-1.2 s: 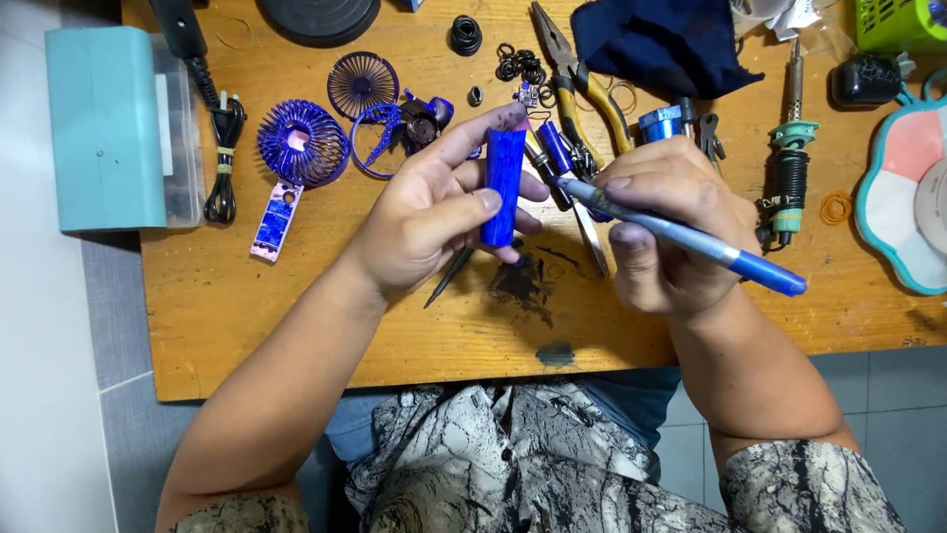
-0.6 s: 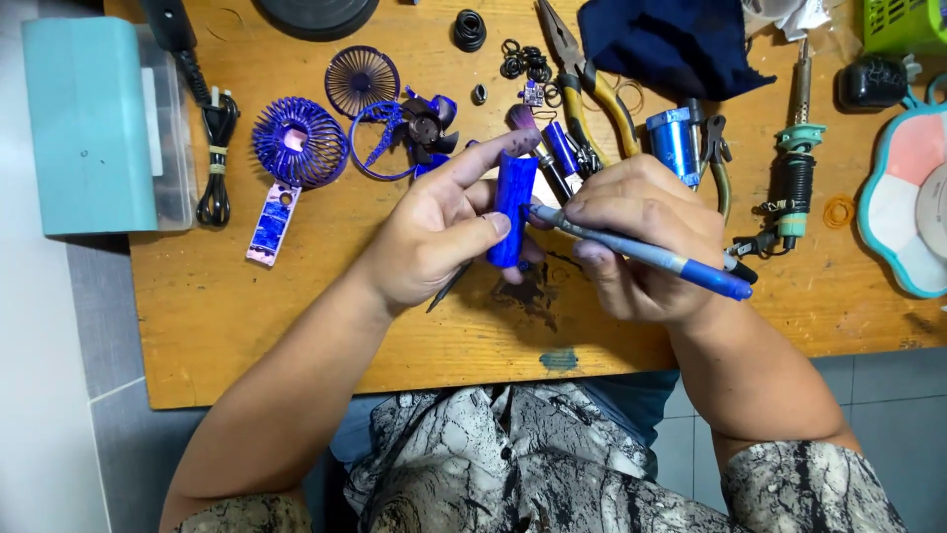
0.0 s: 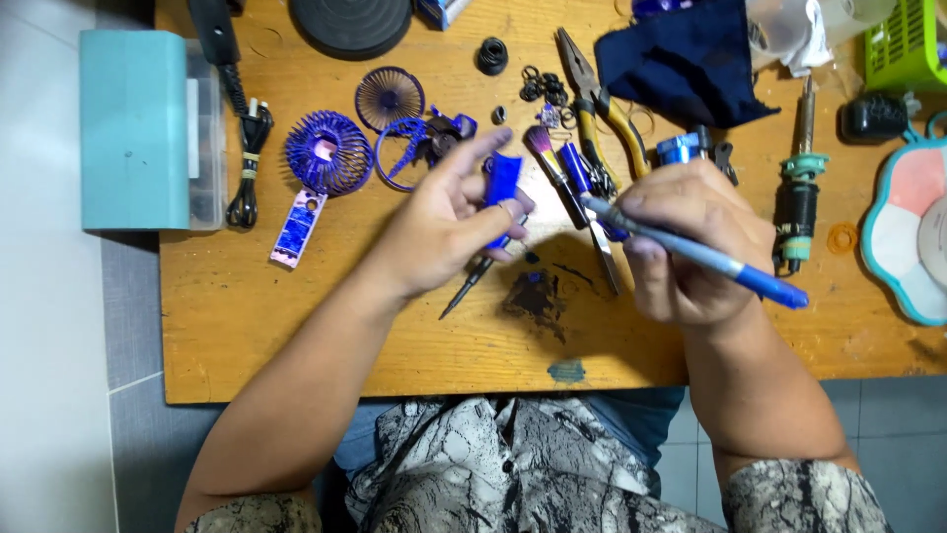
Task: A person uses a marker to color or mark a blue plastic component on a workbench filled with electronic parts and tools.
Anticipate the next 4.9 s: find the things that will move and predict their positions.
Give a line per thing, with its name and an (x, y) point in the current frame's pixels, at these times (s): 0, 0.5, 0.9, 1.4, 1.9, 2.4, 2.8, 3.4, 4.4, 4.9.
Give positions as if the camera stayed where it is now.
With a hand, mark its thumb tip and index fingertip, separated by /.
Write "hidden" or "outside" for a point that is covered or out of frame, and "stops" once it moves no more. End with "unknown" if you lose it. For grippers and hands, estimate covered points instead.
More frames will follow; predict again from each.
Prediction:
blue plastic handle cover: (502, 195) (512, 201) (537, 178) (538, 189) (514, 196) stops
blue and grey marker: (692, 252) (696, 234) (688, 221) (681, 199) (697, 187) (766, 212) (646, 256) (611, 258) (685, 161) (655, 156)
dark blue marker cap: (611, 225) (611, 225) (611, 225) (611, 225) (573, 207) (532, 189) (497, 173) (515, 190) (576, 158) (646, 114)
left hand: (521, 209)/(509, 131) (504, 230)/(520, 171) (524, 207)/(533, 138) (524, 220)/(525, 175) (620, 252)/(638, 225) (666, 244)/(687, 217) (484, 156)/(510, 136) (498, 179)/(520, 167) (495, 192)/(481, 104) (470, 216)/(443, 180)
right hand: (638, 231)/(626, 221) (636, 214)/(630, 187) (629, 203)/(624, 181) (635, 186)/(626, 158) (661, 165)/(645, 135) (723, 186)/(708, 153) (593, 244)/(595, 221) (563, 248)/(565, 229) (638, 154)/(637, 144) (642, 180)/(671, 161)

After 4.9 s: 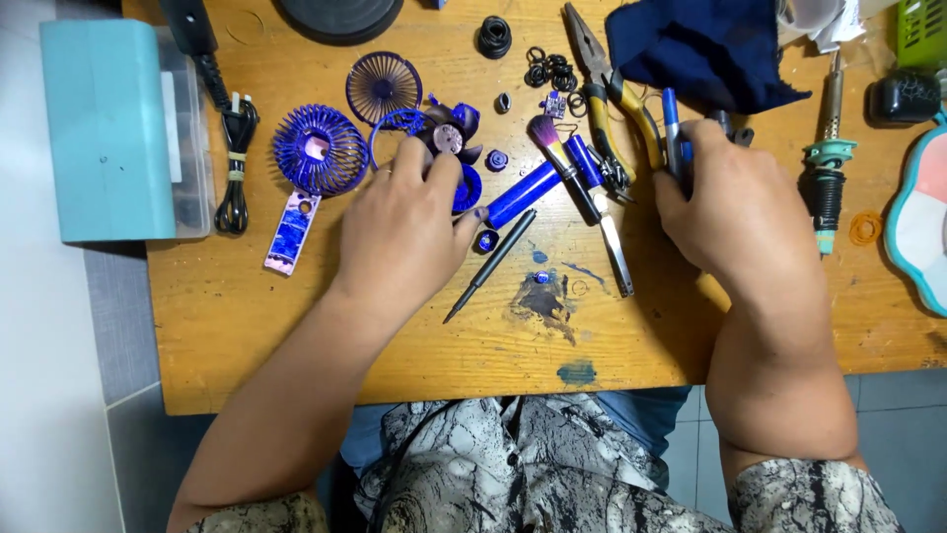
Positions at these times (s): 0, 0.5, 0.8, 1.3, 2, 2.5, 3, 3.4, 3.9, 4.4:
blue and grey marker: (675, 151) (631, 147) (637, 157) stops
dark blue marker cap: (669, 108) (616, 95) hidden hidden hidden hidden hidden hidden hidden hidden
round blue motor cover: (463, 187) (503, 193) (544, 205) (582, 178) (506, 176) (495, 173) stops
blue fan cage with handle: (314, 169) (314, 169) (314, 169) (314, 169) (314, 169) (314, 169) (299, 178) (333, 166) (456, 74) (492, 115)
left hand: (476, 217)/(447, 180) (516, 227)/(500, 207) (532, 242)/(539, 197) (438, 158)/(430, 95) (483, 177)/(474, 132) (404, 168)/(371, 115) (317, 237)/(249, 172) (359, 239)/(352, 191) (463, 145)/(467, 128) (489, 177)/(495, 150)
right hand: (661, 177)/(691, 154) (617, 165)/(642, 102) (565, 235)/(557, 138) (569, 211)/(584, 135) (493, 207)/(503, 163) (509, 206)/(509, 166) (557, 178)/(561, 144) (558, 187)/(555, 154) (559, 195)/(543, 152) (602, 178)/(598, 150)

